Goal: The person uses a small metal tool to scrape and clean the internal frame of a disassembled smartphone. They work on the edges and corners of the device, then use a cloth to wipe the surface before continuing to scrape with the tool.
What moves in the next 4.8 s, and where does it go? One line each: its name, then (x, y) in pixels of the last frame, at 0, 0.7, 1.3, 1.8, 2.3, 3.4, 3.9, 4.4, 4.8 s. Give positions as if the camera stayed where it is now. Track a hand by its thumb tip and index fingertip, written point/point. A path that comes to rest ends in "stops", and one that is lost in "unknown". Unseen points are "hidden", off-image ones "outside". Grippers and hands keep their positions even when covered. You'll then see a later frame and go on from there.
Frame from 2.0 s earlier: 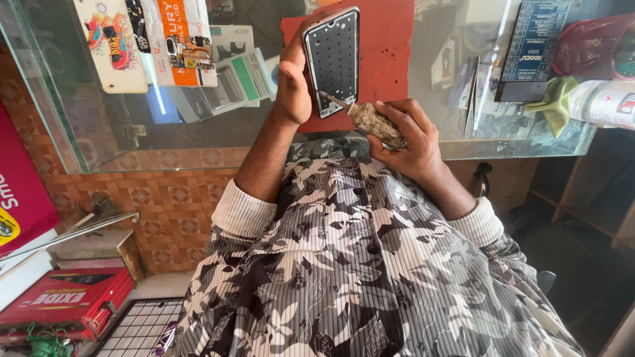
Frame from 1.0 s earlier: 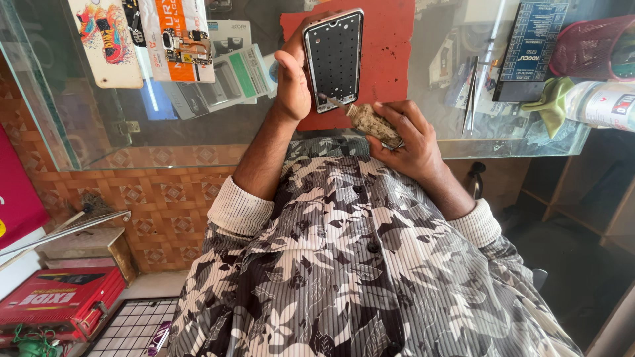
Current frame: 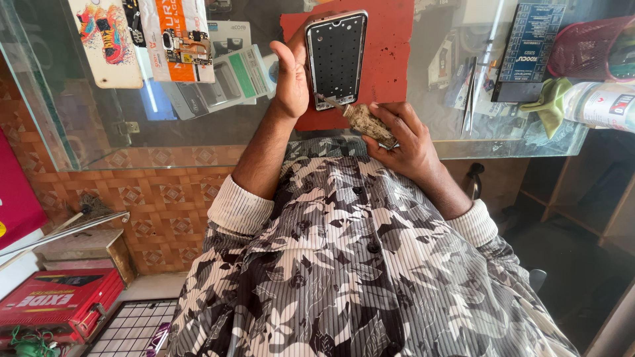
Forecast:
smartphone frame: (336, 60) (332, 57) (326, 56) (327, 63) (334, 66) (333, 90) stops
grimy squeeze bottle with nozzle: (368, 124) (380, 131) (408, 127) (410, 109) outside outside stops
metal tweezers: (469, 94) (469, 94) (469, 94) (469, 94) hidden (420, 57) (393, 73) stops
left hand: (272, 48)/(333, 22) (279, 42)/(326, 11) (332, 36)/(324, 6) (333, 37)/(327, 13) (337, 41)/(335, 9) (337, 64)/(335, 29) (330, 63)/(323, 33) (333, 68)/(325, 39) (333, 69)/(321, 43)
right hand: (366, 138)/(373, 105) (379, 144)/(384, 115) (404, 136)/(415, 108) (404, 119)/(419, 90) outside (408, 63)/(419, 50) (369, 62)/(374, 45) (368, 60)/(375, 50) (372, 60)/(376, 57)

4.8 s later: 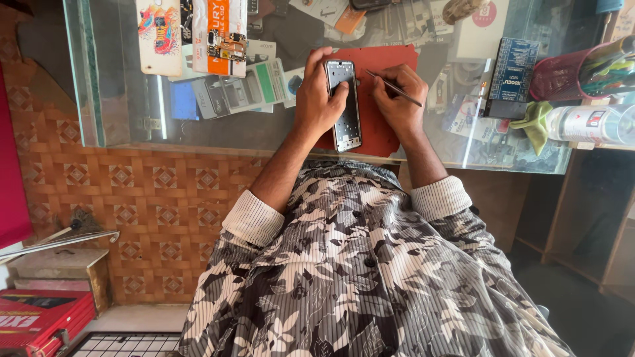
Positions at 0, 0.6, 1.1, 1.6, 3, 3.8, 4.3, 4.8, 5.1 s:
metal tweezers: (395, 88) (389, 89) (386, 87) (384, 90) (388, 146) (378, 149) (376, 133) (373, 128) (371, 112)
left hand: (344, 84)/(335, 61) (345, 87)/(336, 65) (346, 85)/(337, 68) (346, 85)/(336, 64) (344, 80)/(334, 76) (338, 75)/(330, 60) stops
right hand: (378, 79)/(382, 76) (368, 75)/(370, 74) (367, 73)/(367, 71) (367, 75)/(367, 72) (369, 130)/(369, 128) (366, 136)/(366, 133) (359, 110)/(356, 103) (357, 107)/(357, 100) (357, 94)/(357, 86)

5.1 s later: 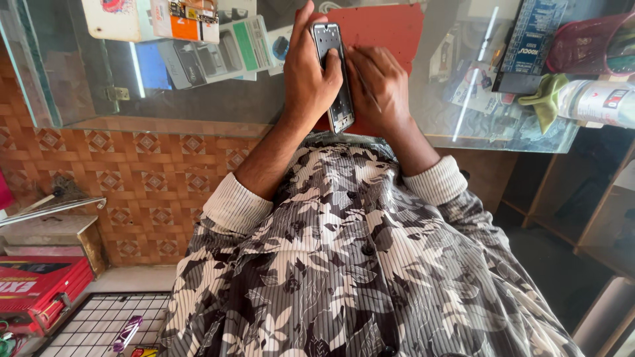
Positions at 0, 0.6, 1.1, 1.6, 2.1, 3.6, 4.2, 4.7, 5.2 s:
metal tweezers: (368, 88) (367, 67) (373, 69) (369, 69) (367, 65) (379, 138) (373, 107) (370, 85) (373, 74)
right hand: (352, 66)/(352, 57) (347, 45)/(345, 32) (351, 41)/(348, 29) (350, 42)/(346, 29) (350, 45)/(347, 30) (364, 127)/(358, 118) (355, 81)/(349, 71) (351, 61)/(345, 48) (353, 50)/(347, 35)

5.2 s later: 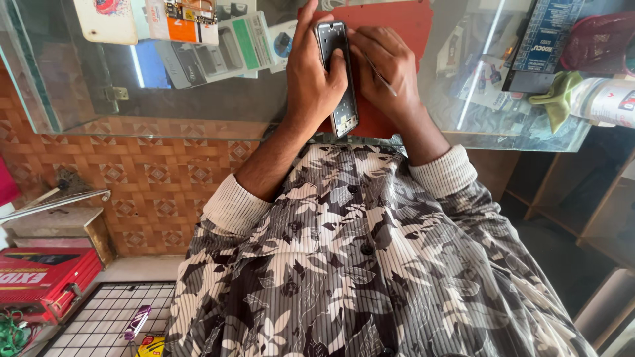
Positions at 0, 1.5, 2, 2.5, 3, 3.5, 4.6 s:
smartphone frame: (338, 79) (319, 46) (322, 73) (341, 83) stops
metal tweezers: (378, 74) (406, 99) (408, 89) (414, 88) (401, 84) stops
left hand: (334, 53)/(328, 21) (315, 34)/(297, 7) (333, 92)/(281, 33) (359, 125)/(323, 44) (363, 114)/(323, 57) (364, 113)/(327, 59) (363, 111)/(336, 57)
right hand: (358, 49)/(351, 34) (384, 81)/(386, 62) (392, 77)/(394, 67) (392, 72)/(393, 69) (379, 65)/(377, 58) stops

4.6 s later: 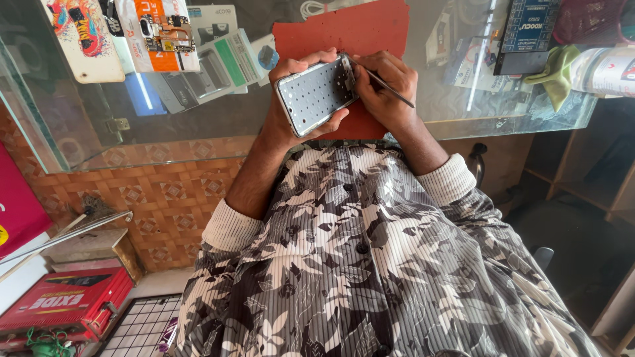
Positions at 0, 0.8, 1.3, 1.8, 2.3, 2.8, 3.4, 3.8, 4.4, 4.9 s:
smartphone frame: (317, 94) (322, 93) (322, 92) (322, 90) (322, 92) (320, 89) (311, 70) (320, 45) (333, 74) (334, 74)
metal tweezers: (385, 85) (387, 96) (394, 124) (391, 119) (380, 92) (377, 85) (382, 105) (374, 105) (380, 135) (374, 107)
left hand: (346, 115)/(307, 68) (349, 114)/(315, 66) (351, 111)/(318, 69) (349, 111)/(317, 65) (348, 112)/(317, 65) (346, 110)/(314, 62) (319, 74)/(294, 22) (306, 9)/(296, 7) (329, 46)/(324, 19) (335, 50)/(332, 31)
right hand: (360, 65)/(358, 60) (367, 80)/(367, 76) (373, 104)/(371, 97) (370, 96)/(366, 86) (365, 76)/(363, 66) (364, 68)/(361, 59) (362, 83)/(359, 74) (355, 83)/(352, 72) (361, 112)/(361, 109) (360, 83)/(364, 76)

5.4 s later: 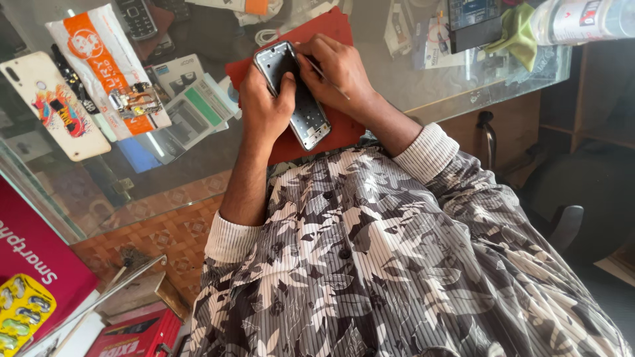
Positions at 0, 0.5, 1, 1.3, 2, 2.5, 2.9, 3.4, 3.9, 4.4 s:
metal tweezers: (325, 78) (327, 78) (326, 82) (328, 84) (355, 145) (339, 116) (330, 98) (322, 88) (323, 89) (352, 138)
right hand: (300, 60)/(303, 50) (298, 59)/(299, 50) (303, 62)/(306, 55) (298, 64)/(301, 57) (330, 124)/(330, 119) (314, 96)/(312, 89) (308, 83)/(309, 79) (298, 71)/(301, 67) (298, 73)/(298, 66) (325, 122)/(327, 118)

